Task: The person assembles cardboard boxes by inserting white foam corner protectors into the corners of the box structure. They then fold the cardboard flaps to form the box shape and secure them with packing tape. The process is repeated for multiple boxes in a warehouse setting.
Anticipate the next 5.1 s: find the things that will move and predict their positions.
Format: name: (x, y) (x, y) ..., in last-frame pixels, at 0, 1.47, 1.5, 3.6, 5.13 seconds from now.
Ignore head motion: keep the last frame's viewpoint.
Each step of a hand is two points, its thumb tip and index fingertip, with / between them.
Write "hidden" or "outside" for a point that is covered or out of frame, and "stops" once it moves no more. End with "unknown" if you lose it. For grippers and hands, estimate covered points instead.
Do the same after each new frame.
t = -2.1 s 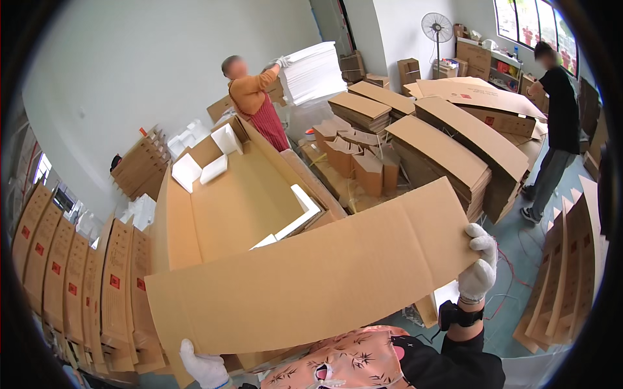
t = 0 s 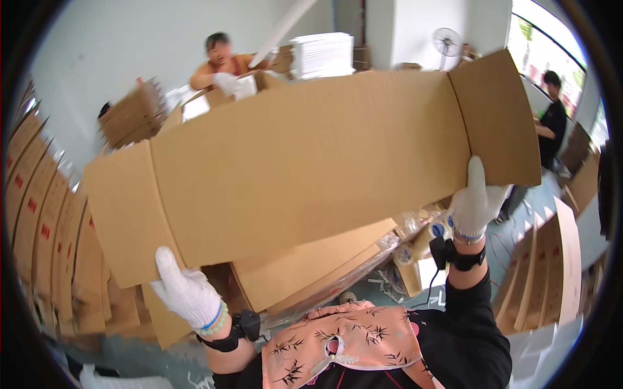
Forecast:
long creased cardboard insert: (311, 165) (274, 185) (274, 187) hidden (273, 183)
left hand: (158, 253)/(152, 241) (199, 217)/(192, 210) (203, 215)/(195, 205) unknown
right hand: (476, 159)/(488, 141) (332, 157)/(327, 155) (332, 160)/(328, 159) outside (348, 113)/(347, 95)

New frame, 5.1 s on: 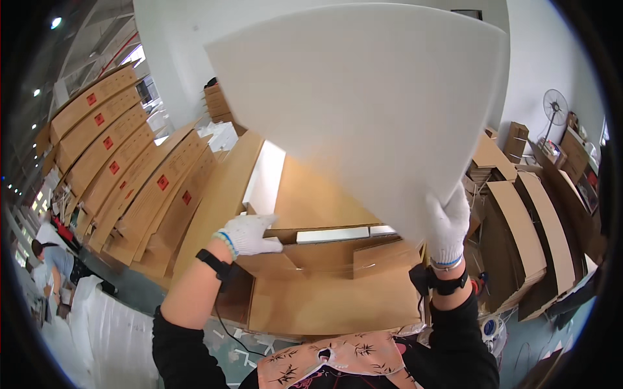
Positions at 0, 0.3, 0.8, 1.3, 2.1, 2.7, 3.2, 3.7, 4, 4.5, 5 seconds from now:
long creased cardboard insert: (331, 230) (335, 231) (330, 233) (322, 231) (316, 230) (306, 232) (306, 232) (306, 232) (306, 232) hidden hidden
large white foam sheet: (365, 112) (444, 127) (484, 123) (454, 111) (303, 176) (311, 185) (317, 183) (317, 178) (317, 178) hidden hidden
large lidded cardboard box: (311, 214) (311, 214) (311, 214) (311, 214) (311, 214) (311, 214) (311, 214) (311, 214) (301, 191) (302, 215) (211, 162)
left hand: (278, 245)/(270, 219) (282, 251)/(268, 242) (284, 254)/(272, 244) (275, 253)/(268, 233) (280, 253)/(271, 245) (214, 286)/(207, 255) (187, 372)/(184, 368) (222, 337)/(226, 337) (230, 306)/(231, 310) (252, 324)/(252, 325) (252, 335)/(245, 329)
right hand: (425, 193)/(432, 170) (508, 232)/(502, 217) (520, 254)/(511, 242) (525, 203)/(531, 186) (359, 213)/(348, 203) (326, 248)/(319, 245) (389, 241)/(382, 241) (436, 259)/(434, 233) (423, 320)/(430, 309) (395, 357)/(404, 349) (427, 300)/(427, 293)

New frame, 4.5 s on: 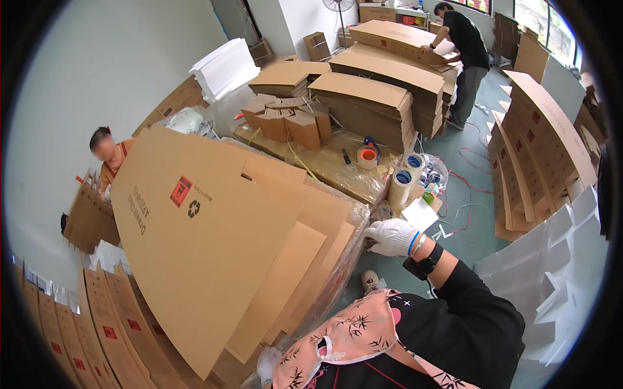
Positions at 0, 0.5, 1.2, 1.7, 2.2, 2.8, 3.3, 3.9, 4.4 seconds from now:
large lidded cardboard box: (200, 238) (106, 281) (85, 320) stops
large lidded cardboard box: (316, 219) (316, 219) (242, 192) (244, 189) (246, 189) (227, 213) (225, 239) (220, 227) (227, 225)
small folded cardboard corner: hidden hidden (301, 127) (307, 129) (298, 122) (286, 211) (287, 217) (223, 309) (226, 308)
left hand: (276, 350)/(277, 352) (286, 356)/(277, 359) (301, 319)/(280, 315) (297, 306)/(275, 306) (290, 306)/(264, 309) outside (255, 377)/(244, 385) (238, 325)/(217, 329) (231, 320)/(211, 321)
right hand: (375, 246)/(373, 236) (343, 193)/(339, 190) (318, 142)/(313, 130) (318, 138)/(316, 133) (305, 130)/(306, 122) (292, 210)/(292, 204) (291, 210)/(294, 202) (229, 318)/(244, 309) (227, 311)/(231, 305)

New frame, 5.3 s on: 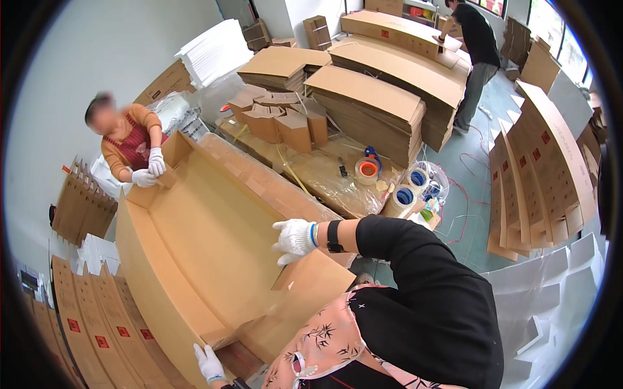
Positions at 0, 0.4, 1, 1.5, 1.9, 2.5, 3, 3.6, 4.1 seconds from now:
large lidded cardboard box: (214, 243) (226, 245) (220, 246) (201, 244) (211, 249) (216, 236) (226, 236) (259, 265) (285, 263)
short cardboard strip: (365, 89) (365, 89) (352, 82) (205, 270) (263, 300) stops
left hand: (205, 348)/(196, 346) (220, 362)/(216, 360) (225, 362)/(222, 360) (231, 344)/(217, 337) (227, 344)/(212, 335) (229, 345)/(217, 337) (228, 344)/(211, 331) (293, 320)/(280, 304) (342, 319)/(328, 297)
right hand: (283, 261)/(281, 250) (375, 119)/(386, 100) (396, 102)/(400, 97) (277, 218)/(261, 213) (302, 250)/(301, 248) (295, 282)/(288, 266) (442, 308)/(449, 291) (524, 347)/(527, 348) (510, 345)/(513, 341)

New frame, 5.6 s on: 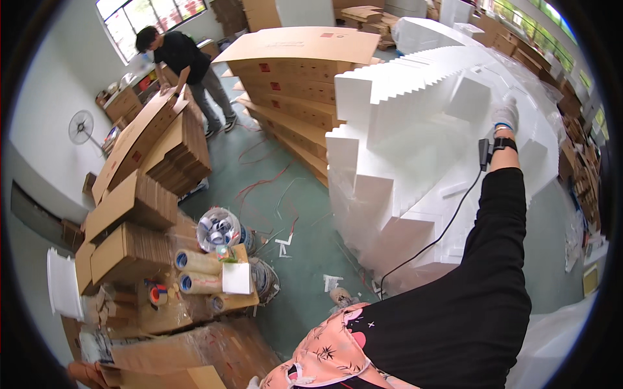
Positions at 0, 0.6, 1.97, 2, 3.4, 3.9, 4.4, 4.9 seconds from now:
large lidded cardboard box: (165, 379) outside outside outside outside outside outside outside
white foam corner protector: (482, 102) (123, 327) outside outside outside outside outside outside
white foam corner protector: (487, 97) (151, 323) outside outside outside outside outside outside
left hand: (279, 364)/(270, 364) outside outside outside outside outside outside outside
right hand: (496, 102)/(507, 100) (142, 333)/(122, 295) outside outside outside outside outside outside

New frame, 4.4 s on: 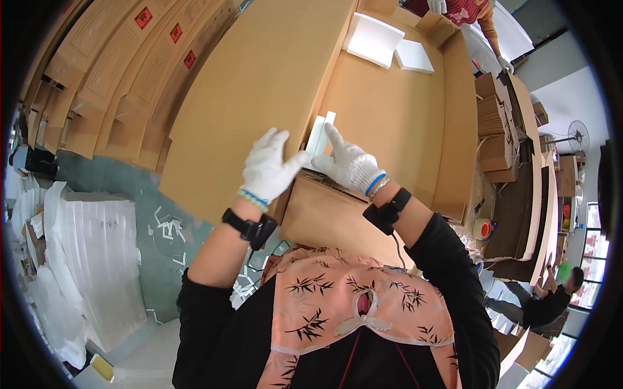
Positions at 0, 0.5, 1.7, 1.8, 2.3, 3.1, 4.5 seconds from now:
large lidded cardboard box: (380, 122) (383, 111) (367, 105) (366, 92) (336, 83) (381, 128) (390, 114)
white foam corner protector: (327, 136) (371, 139) (463, 203) stops
small square foam block: (432, 279) (432, 279) (432, 279) (432, 279) (420, 280) (491, 265) (346, 160)
left hand: (299, 154)/(282, 133) (306, 153)/(289, 125) (249, 182)/(226, 164) (248, 180)/(218, 162) (236, 172)/(209, 156) (265, 194)/(250, 160) (323, 242)/(315, 217)
right hand: (318, 163)/(333, 127) (403, 146)/(402, 125) (432, 279)/(428, 280) (414, 290)/(406, 294) (408, 287)/(403, 286) (488, 288)/(495, 285) (503, 261)/(513, 258)

